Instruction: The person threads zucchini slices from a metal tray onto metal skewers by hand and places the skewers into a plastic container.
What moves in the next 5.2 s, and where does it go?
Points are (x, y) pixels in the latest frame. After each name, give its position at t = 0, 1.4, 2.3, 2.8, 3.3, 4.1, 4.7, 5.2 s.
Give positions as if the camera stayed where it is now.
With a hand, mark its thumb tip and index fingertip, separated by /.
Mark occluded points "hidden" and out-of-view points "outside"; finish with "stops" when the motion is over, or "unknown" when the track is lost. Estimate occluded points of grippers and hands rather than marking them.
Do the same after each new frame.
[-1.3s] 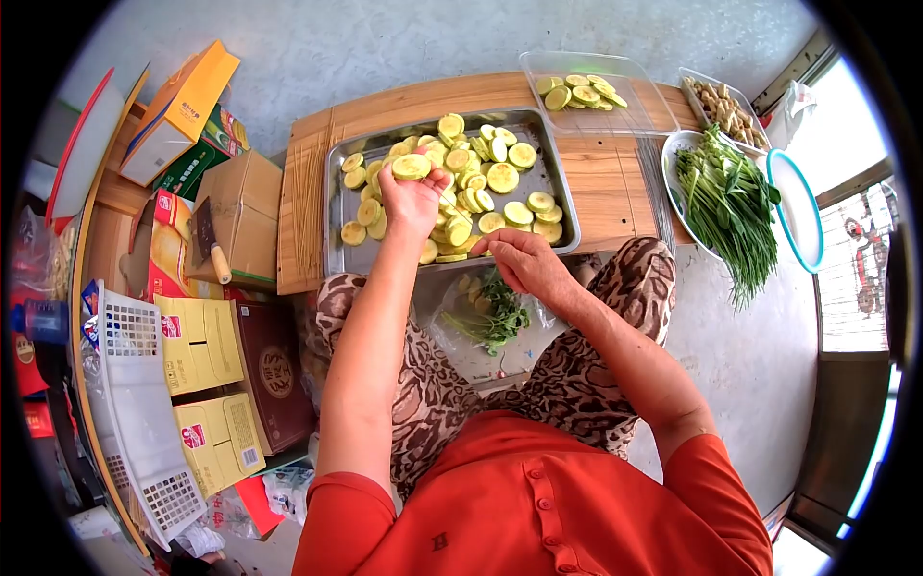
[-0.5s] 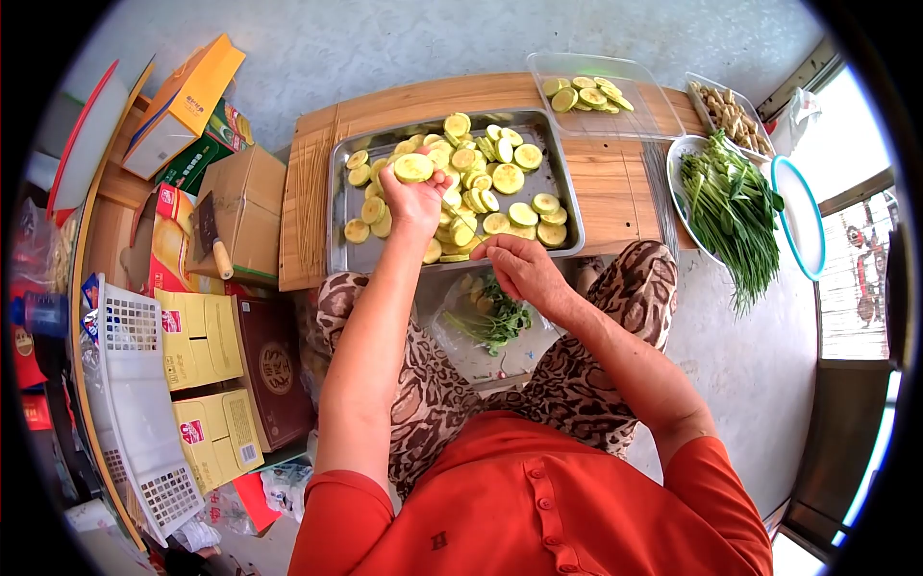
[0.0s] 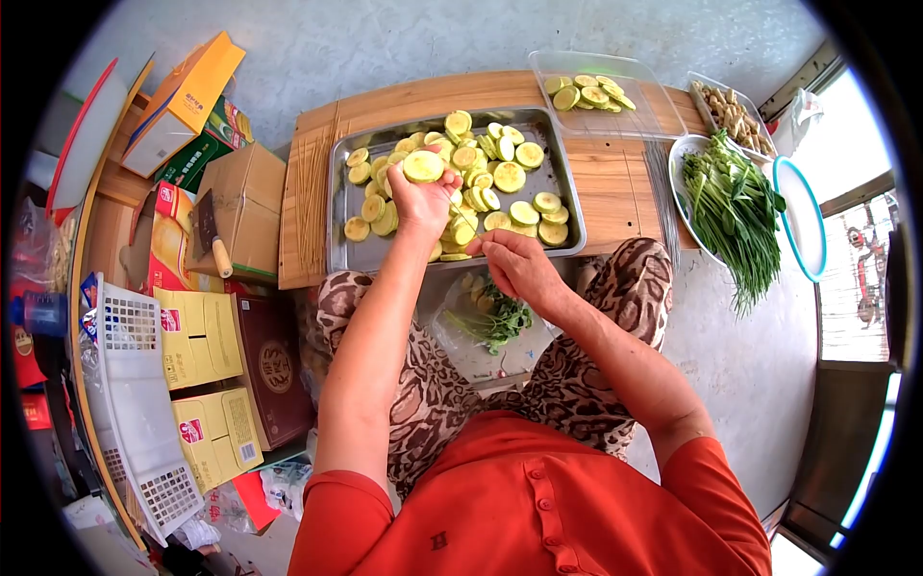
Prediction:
zucchini slice: (423, 166) (440, 174) (488, 163) (556, 149) (573, 146) (532, 163) (449, 210) (450, 211)
zucchini slice: (524, 213) (524, 213) (524, 213) (524, 213) (530, 214) (470, 147) (392, 149) (393, 150)
metal skewer: (460, 220) (465, 211) (493, 186) (557, 172) (571, 168) (535, 185) (457, 223) (458, 224)
left hand: (406, 158)/(438, 148) (420, 163)/(455, 160) (430, 160)/(456, 156) (432, 164)/(440, 162) (518, 228)/(523, 207) (454, 130)/(468, 136) (368, 147)/(402, 138) (370, 146)/(403, 137)
right hand: (488, 245)/(472, 257) (471, 227)/(457, 237) (498, 191)/(484, 200) (555, 182)/(539, 177) (572, 181)/(555, 173) (546, 199)/(526, 201) (474, 237)/(457, 251) (476, 238)/(460, 250)

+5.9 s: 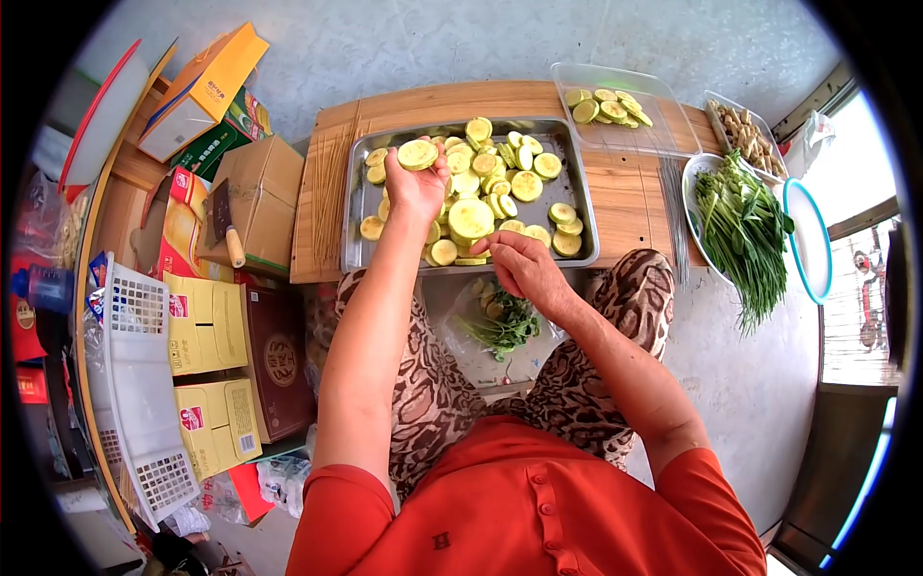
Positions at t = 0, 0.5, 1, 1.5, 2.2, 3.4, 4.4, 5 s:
zucchini slice: (470, 217) (471, 219) (473, 218) (474, 213) (472, 210) (467, 207) (430, 187) (411, 182)
zucchini slice: (418, 153) (420, 154) (426, 156) (441, 163) (441, 165) (440, 166) (401, 159) (382, 163)
metal skewer: (479, 230) (480, 232) (481, 232) (483, 228) (480, 226) (476, 224) (450, 212) (446, 213)
left hand: (395, 146)/(426, 139) (406, 145)/(428, 137) (407, 146)/(435, 140) (421, 151)/(451, 149) (425, 153)/(455, 151) (424, 154)/(455, 152) (375, 155)/(417, 141) (357, 162)/(396, 146)
right hand: (494, 245)/(476, 257) (496, 248)/(477, 259) (496, 247)/(479, 258) (496, 242)/(477, 252) (492, 237)/(473, 246) (487, 236)/(471, 245) (479, 234)/(469, 239) (492, 241)/(479, 250)

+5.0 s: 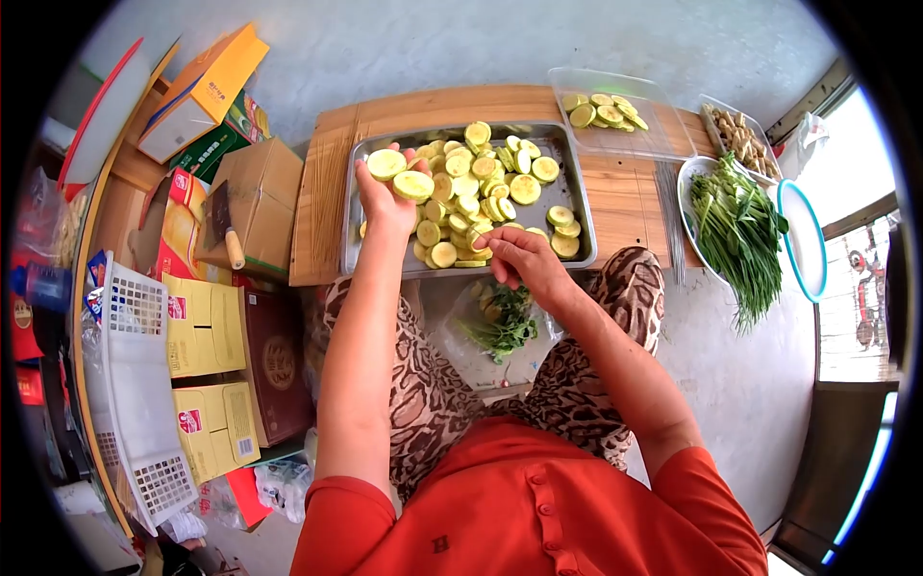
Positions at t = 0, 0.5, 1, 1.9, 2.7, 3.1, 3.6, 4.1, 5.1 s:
zucchini slice: (412, 184) (490, 127) (613, 109) hidden hidden hidden hidden hidden hidden
zucchini slice: (385, 164) (469, 105) (607, 95) hidden hidden hidden hidden hidden hidden
metal skewer: (447, 215) (517, 167) (609, 125) hidden hidden hidden hidden hidden hidden
metal skewer: hidden hidden hidden hidden (668, 227) (670, 219) (646, 170) (617, 154) (632, 135)
left hand: (358, 164)/(397, 149) (361, 160)/(385, 158) (375, 144)/(400, 142) (386, 143)/(418, 141) (397, 150)/(432, 153) (396, 152)/(430, 155) (401, 156)/(433, 161) (473, 178)/(478, 182) (545, 236)/(557, 228)
right hand: (493, 242)/(479, 251) (547, 197)/(531, 200) (608, 134)/(598, 134) (645, 206)/(647, 212) (648, 261)/(649, 264) (655, 244)/(653, 248) (646, 166)/(633, 158) (612, 165)/(603, 160) (626, 156)/(615, 152)

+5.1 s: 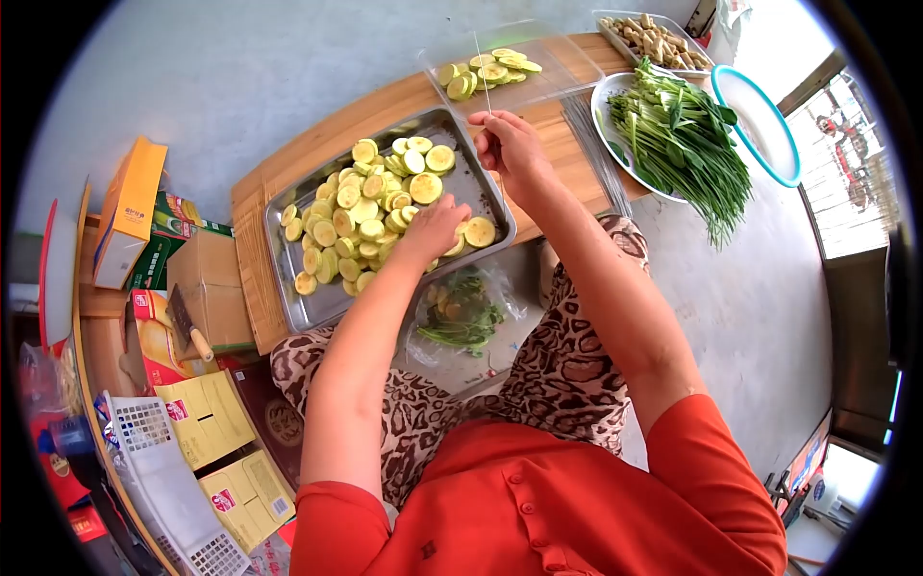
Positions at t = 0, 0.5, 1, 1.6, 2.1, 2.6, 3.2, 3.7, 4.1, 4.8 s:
zucchini slice: hidden (332, 226) (284, 235) (273, 233) (279, 237) stops
metal skewer: (486, 95) (389, 178) (325, 280) (316, 276) stops
left hand: (453, 231)/(462, 219) (317, 200)/(338, 194) (266, 228)/(273, 210) (247, 233)/(265, 211) (252, 240)/(274, 214) (256, 240)/(276, 215) (259, 238)/(278, 214) stops
right hand: (488, 121)/(474, 122) (418, 184)/(407, 198) (362, 290)/(356, 303) (372, 288)/(363, 300) (370, 293)/(361, 305) (367, 293)/(360, 304) (367, 292)/(359, 306) (366, 293)/(360, 307) (368, 290)/(360, 304) (364, 293)/(353, 306)

